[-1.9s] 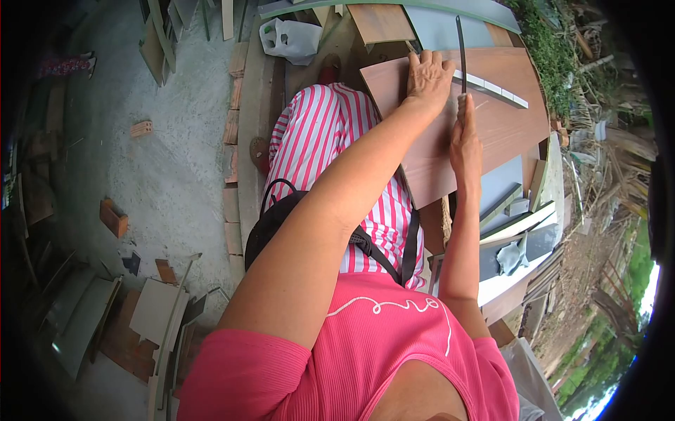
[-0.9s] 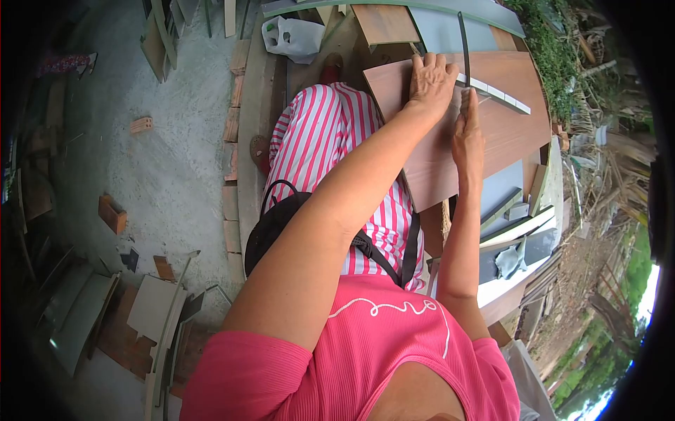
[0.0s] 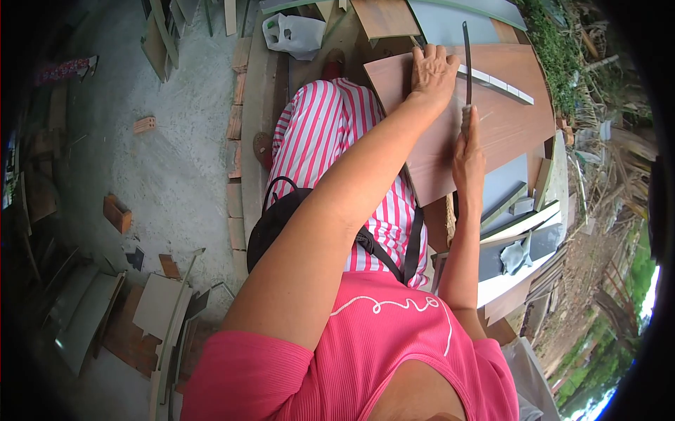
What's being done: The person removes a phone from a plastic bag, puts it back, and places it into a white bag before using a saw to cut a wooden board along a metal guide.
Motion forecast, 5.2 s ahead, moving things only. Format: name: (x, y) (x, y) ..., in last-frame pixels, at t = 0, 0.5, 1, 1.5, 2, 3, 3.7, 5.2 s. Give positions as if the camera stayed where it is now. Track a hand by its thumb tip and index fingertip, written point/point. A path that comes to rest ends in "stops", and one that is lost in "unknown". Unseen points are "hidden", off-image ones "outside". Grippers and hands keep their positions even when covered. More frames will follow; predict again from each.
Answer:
thin hand saw: (468, 86) (469, 66) (465, 131) (464, 54) (466, 83) (466, 47) (469, 49) (468, 107)
right hand: (463, 135)/(476, 109) (466, 112)/(477, 86) (457, 180)/(472, 152) (463, 98)/(475, 74) (462, 134)/(475, 107) (463, 95)/(475, 71) (465, 98)/(478, 74) (461, 158)/(476, 131)

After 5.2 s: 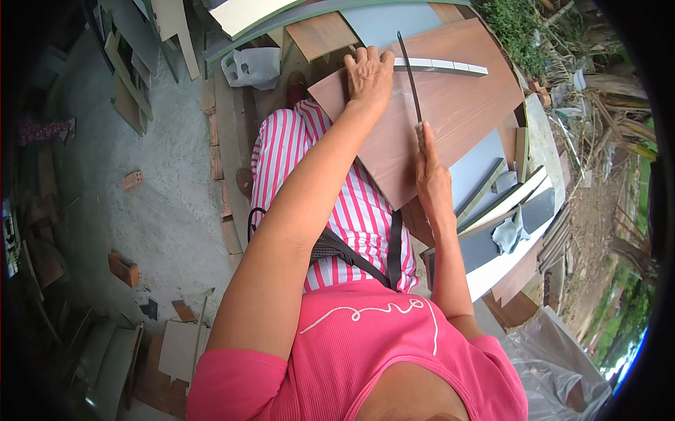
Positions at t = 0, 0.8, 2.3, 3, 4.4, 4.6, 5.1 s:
thin hand saw: (416, 101) (417, 107) (420, 131) (411, 89) (404, 53) (408, 68) (412, 79)
right hand: (421, 154)/(429, 123) (421, 162)/(430, 129) (423, 186)/(432, 155) (418, 142)/(427, 109) (412, 104)/(419, 74) (413, 119)/(420, 89) (417, 134)/(424, 101)

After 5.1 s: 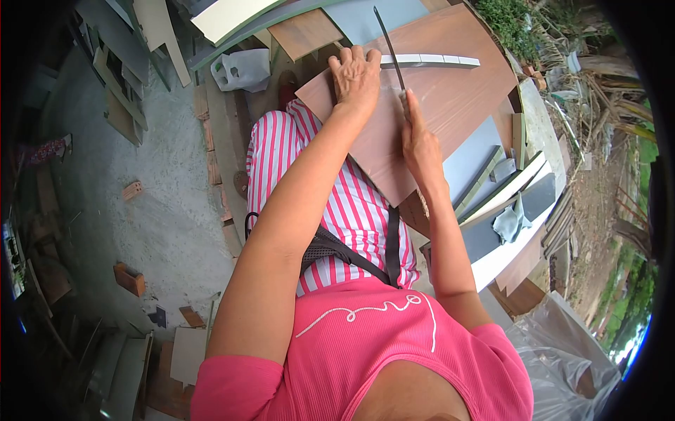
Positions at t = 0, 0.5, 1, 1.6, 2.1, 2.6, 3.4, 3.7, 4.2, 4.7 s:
thin hand saw: (399, 72) (408, 117) (388, 43) (406, 107) (401, 92) (390, 48) (393, 60) (397, 77) (399, 101) (406, 106)
white marked strip: (417, 60) (415, 59) (415, 59) (416, 60) (415, 60) (416, 59) (415, 59) (414, 61) (406, 45) (409, 53)
right hand: (408, 127)/(413, 92) (415, 177)/(424, 140) (399, 94)/(405, 63) (414, 165)/(421, 130) (409, 150)/(417, 115) (401, 101)/(407, 68) (405, 117)/(409, 83) (405, 134)/(412, 98) (410, 165)/(412, 128) (413, 172)/(423, 135)

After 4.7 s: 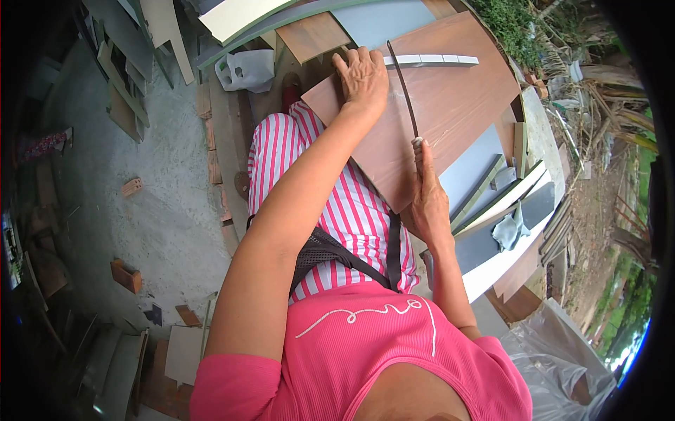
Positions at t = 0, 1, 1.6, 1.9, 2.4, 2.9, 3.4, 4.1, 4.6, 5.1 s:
thin hand saw: (411, 114) (399, 85) (387, 47) (406, 120) (390, 56) (399, 89) (401, 69) (402, 100) (395, 62) (397, 70)
white marked strip: (417, 60) (413, 61) (415, 61) (415, 62) (414, 61) (414, 61) (423, 82) (420, 74) stops
left hand: (373, 66)/(373, 60) (379, 70)/(376, 59) (379, 69)/(375, 59) (382, 72)/(376, 60) (380, 72)/(374, 59) (380, 72)/(376, 60) (387, 83)/(383, 74) (386, 77)/(383, 68) stops
right hand: (416, 179)/(428, 143) (408, 144)/(413, 109) (400, 105)/(404, 69) (413, 181)/(421, 143) (400, 115)/(406, 77) (408, 150)/(411, 113) (400, 126)/(408, 90) (408, 164)/(412, 125) (403, 120)/(404, 86) (407, 132)/(408, 98)

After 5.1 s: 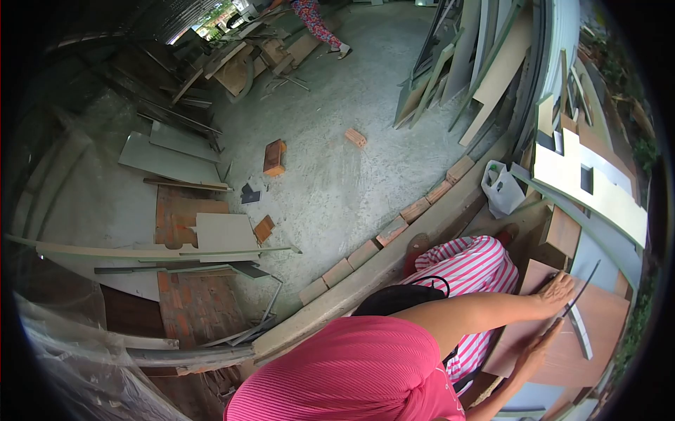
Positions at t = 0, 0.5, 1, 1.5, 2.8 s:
thin hand saw: (574, 302) (551, 330) (555, 326) (578, 293) (582, 287)
right hand: (541, 338)/(561, 322) (520, 361)/(542, 344) (522, 357)/(543, 343) (552, 327)/(570, 310) (554, 324)/(572, 307)

